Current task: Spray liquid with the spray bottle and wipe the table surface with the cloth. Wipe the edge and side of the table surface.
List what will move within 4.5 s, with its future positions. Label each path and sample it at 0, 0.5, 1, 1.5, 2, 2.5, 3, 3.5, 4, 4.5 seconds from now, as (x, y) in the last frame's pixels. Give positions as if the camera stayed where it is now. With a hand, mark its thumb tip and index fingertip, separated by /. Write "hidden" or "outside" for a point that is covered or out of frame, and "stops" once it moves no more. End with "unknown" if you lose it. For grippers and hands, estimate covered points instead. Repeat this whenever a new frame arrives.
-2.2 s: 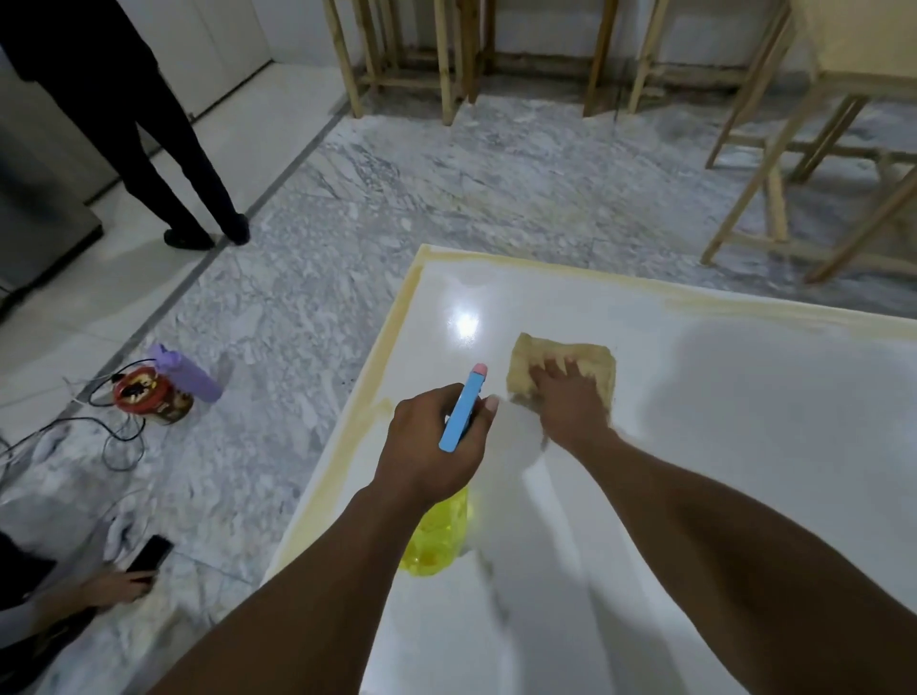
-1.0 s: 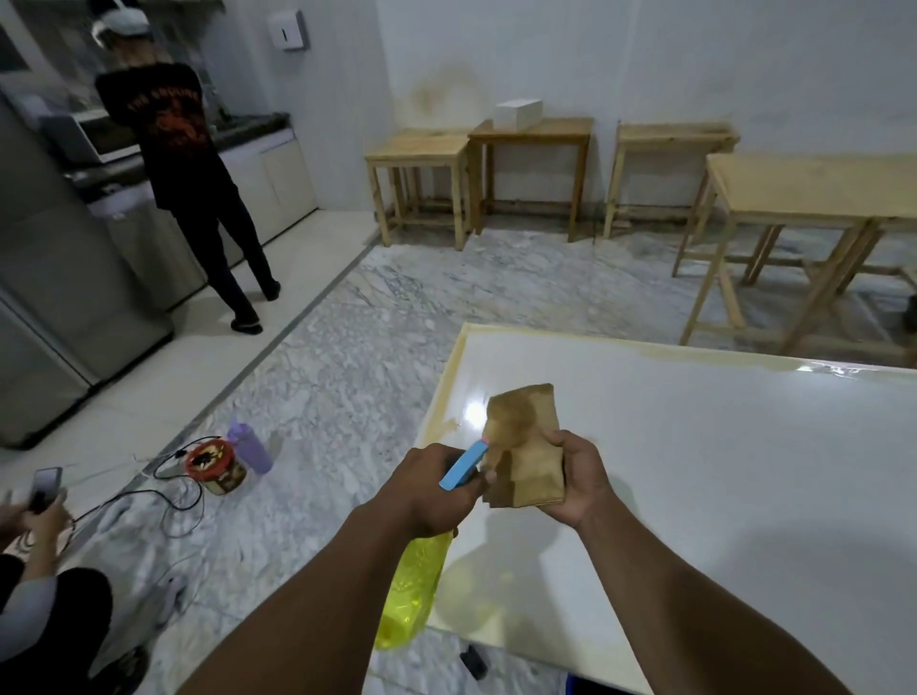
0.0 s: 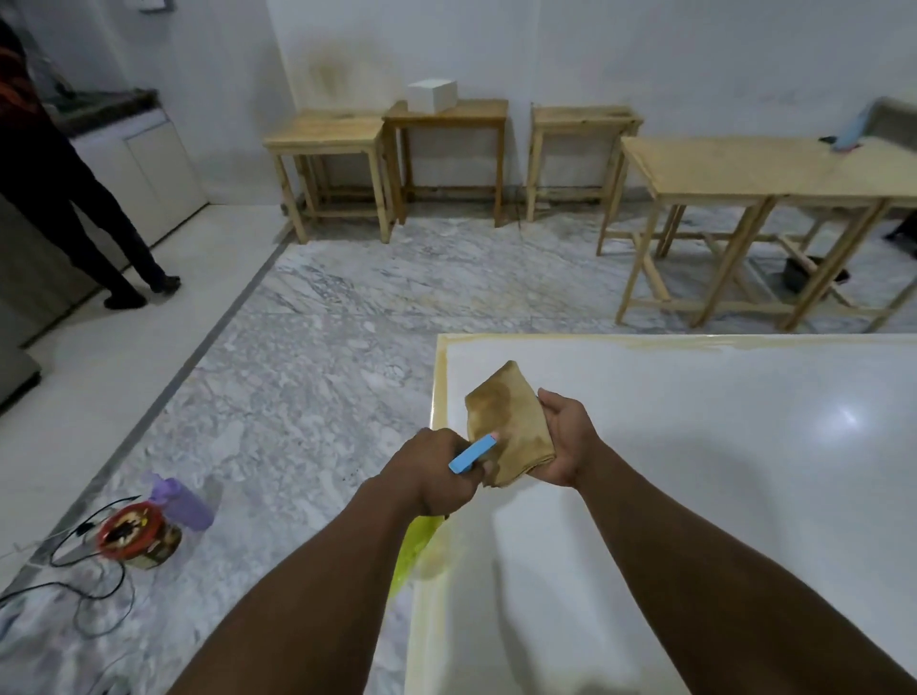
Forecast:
yellow spray bottle with blue trigger head: (427, 524) (387, 473) (380, 413) (363, 367) (371, 373) (369, 393) (363, 422) (351, 494) (330, 577) (314, 587)
folded tan cloth: (509, 424) (501, 399) (461, 383) (453, 314) (456, 346) (457, 359) (452, 399) (447, 491) (437, 639) outside
left hand: (485, 462)/(460, 482) (446, 416)/(414, 427) (424, 362)/(401, 375) (399, 335)/(383, 345) (407, 348)/(390, 354) (407, 369)/(390, 373) (406, 394)/(390, 400) (398, 463)/(389, 472) (386, 543)/(387, 546) (374, 553)/(368, 561)
right hand: (544, 398)/(498, 407) (538, 376)/(497, 383) (468, 365)/(457, 363) (443, 330)/(449, 318) (433, 337)/(442, 326) (436, 352)/(444, 333) (425, 397)/(438, 380) (418, 487)/(432, 457) (414, 638)/(426, 589) outside/(407, 691)

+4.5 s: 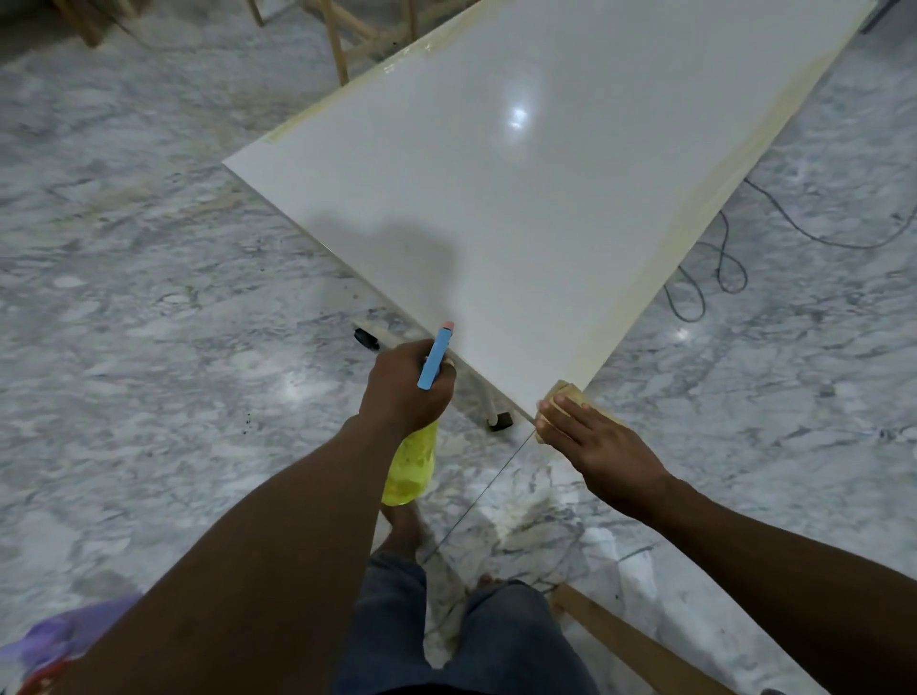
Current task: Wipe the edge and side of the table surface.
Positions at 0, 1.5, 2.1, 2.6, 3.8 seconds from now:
yellow spray bottle with blue trigger head: (418, 441) (227, 315) (232, 315) (259, 346) (420, 457)
folded tan cloth: (563, 406) (225, 134) (260, 180) (306, 217) (541, 409)
left hand: (445, 361)/(439, 377) (219, 254)/(224, 270) (225, 268)/(232, 280) (259, 291)/(259, 306) (444, 392)/(437, 404)
right hand: (598, 448)/(545, 422) (236, 140)/(224, 125) (267, 207)/(228, 173) (309, 241)/(270, 209) (543, 434)/(514, 404)

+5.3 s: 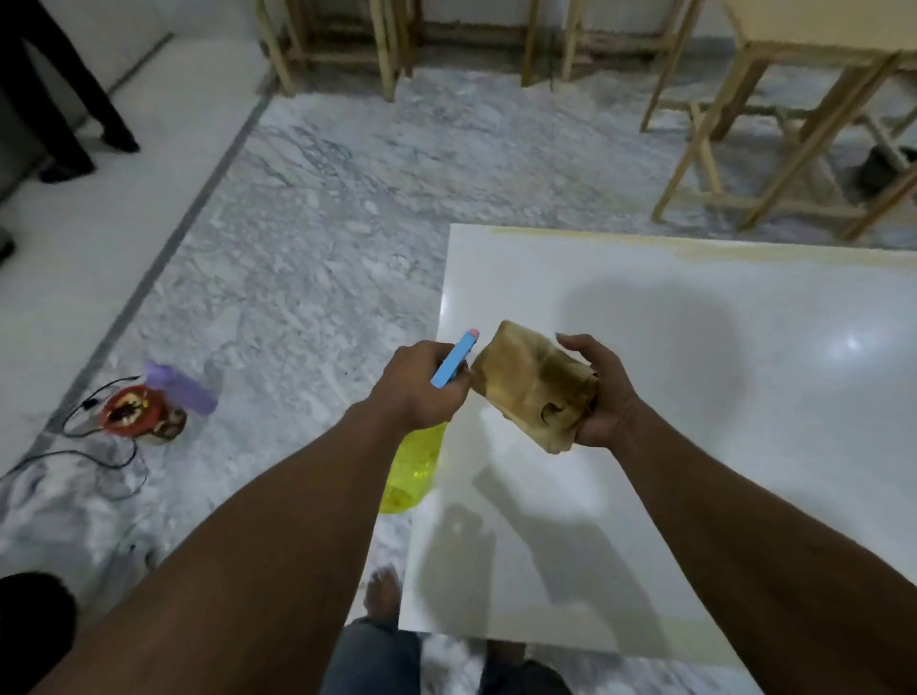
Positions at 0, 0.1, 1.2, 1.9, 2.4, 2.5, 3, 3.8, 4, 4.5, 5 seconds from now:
yellow spray bottle with blue trigger head: (421, 441) (415, 469) outside outside outside outside outside outside outside outside outside
folded tan cloth: (534, 384) (521, 393) outside (650, 652) (452, 631) (449, 622) (473, 608) (731, 632) (782, 637) (894, 656) outside
left hand: (463, 372)/(454, 384) (451, 390)/(440, 405) outside outside outside outside outside outside outside outside outside
right hand: (550, 344)/(522, 363) (538, 371)/(509, 381) (762, 684)/(700, 694) (636, 647)/(621, 628) (438, 653)/(416, 611) (434, 647)/(402, 612) (478, 645)/(428, 626) (747, 672)/(695, 662) (797, 679)/(743, 666) outside/(851, 675) outside

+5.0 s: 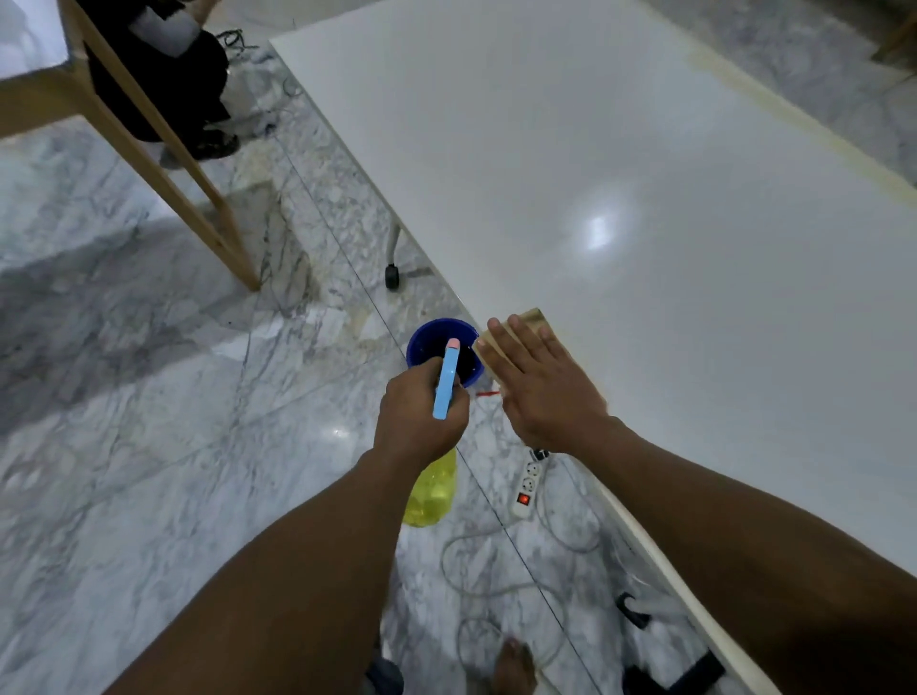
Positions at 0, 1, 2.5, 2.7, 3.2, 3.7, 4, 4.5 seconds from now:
yellow spray bottle with blue trigger head: (437, 460) outside outside outside (369, 439) (275, 198) (247, 153) (251, 167)
folded tan cloth: (533, 363) (709, 594) outside (654, 670) (458, 314) (328, 101) (253, 6) (285, 54)
left hand: (456, 387)/(452, 391) (599, 660)/(592, 661) outside outside (428, 369)/(416, 375) (279, 133)/(279, 141) (246, 107)/(247, 113) (258, 133)/(255, 136)
right hand: (510, 391)/(489, 340) (676, 632)/(646, 559) outside (685, 611)/(614, 624) (477, 261)/(438, 289) (312, 64)/(321, 86) (248, 7)/outside (289, 78)/(268, 51)

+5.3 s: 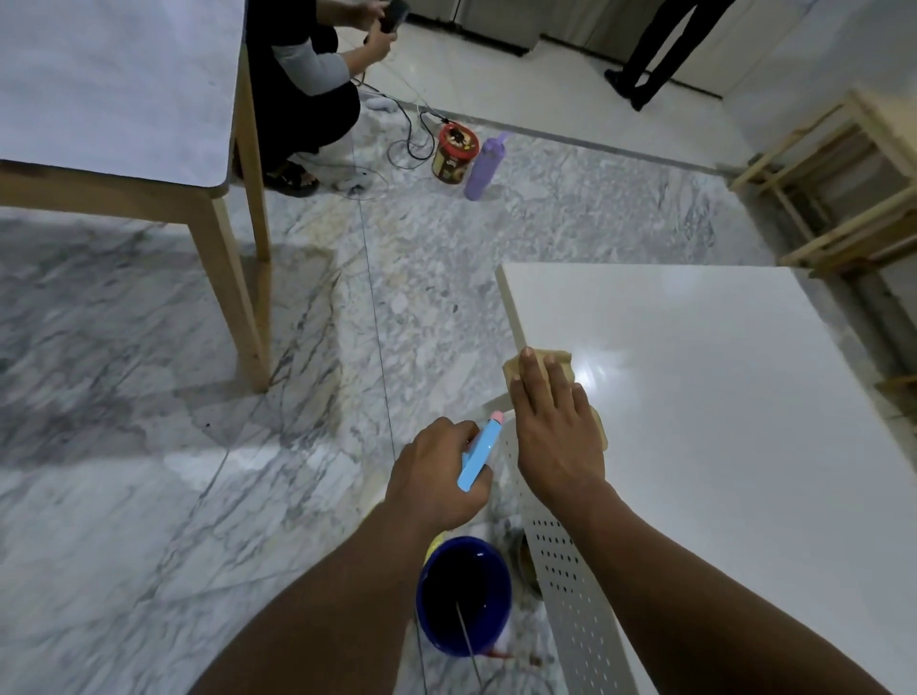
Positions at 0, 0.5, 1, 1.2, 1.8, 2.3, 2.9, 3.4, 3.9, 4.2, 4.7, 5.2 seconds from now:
yellow spray bottle with blue trigger head: (447, 524) outside outside outside outside hidden hidden hidden hidden hidden hidden outside
folded tan cloth: (552, 394) (618, 589) outside outside outside outside hidden hidden hidden hidden hidden outside
left hand: (482, 462)/(471, 463) outside/(543, 680) outside outside outside unknown
right hand: (533, 433)/(525, 375) (576, 658)/(582, 575) outside outside outside outside unknown

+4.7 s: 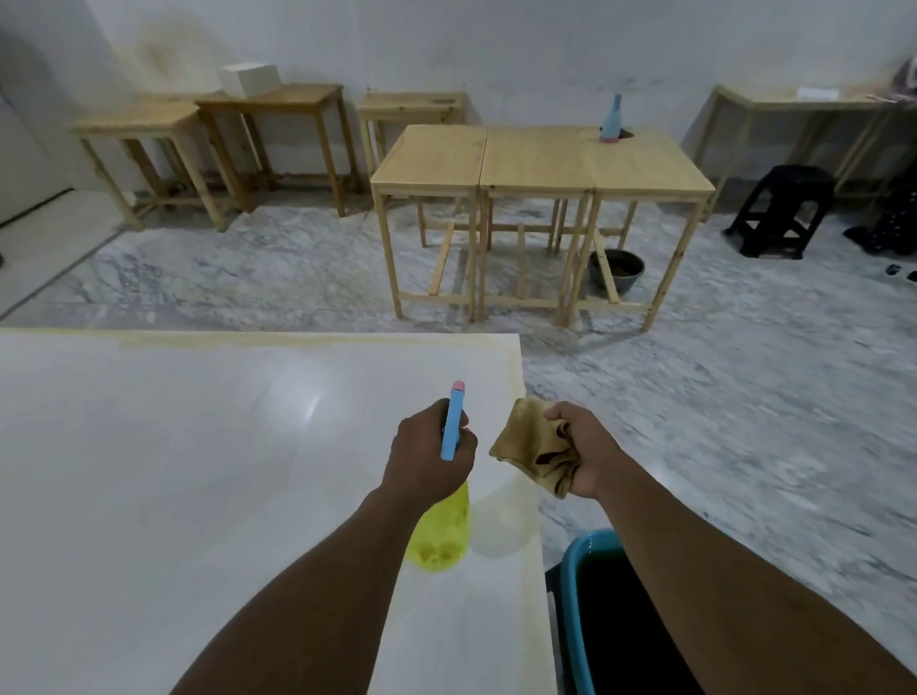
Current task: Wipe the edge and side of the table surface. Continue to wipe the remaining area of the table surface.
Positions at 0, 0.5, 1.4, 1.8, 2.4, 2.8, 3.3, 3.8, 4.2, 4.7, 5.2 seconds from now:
yellow spray bottle with blue trigger head: (444, 502) (465, 381) (462, 405) (453, 504) outside outside outside (493, 694) outside (490, 501) (476, 380)
folded tan cloth: (537, 446) (505, 335) (513, 382) (521, 482) (525, 693) outside (612, 635) (596, 549) (588, 575) (565, 466) (511, 319)
left hand: (465, 432)/(463, 433) (472, 337)/(470, 334) (467, 362)/(464, 357) (461, 450)/(459, 439) (435, 681)/(434, 660) outside (460, 601)/(463, 590) (534, 610)/(527, 609) (515, 628)/(503, 633) (518, 437)/(510, 432) (486, 338)/(480, 333)
right hand: (541, 414)/(527, 429) (493, 351)/(510, 331) (498, 387)/(508, 364) (505, 496)/(516, 464) outside/(534, 666) outside (618, 589)/(598, 614) (608, 506)/(568, 518) (606, 529)/(566, 537) (572, 439)/(568, 448) (513, 328)/(515, 314)

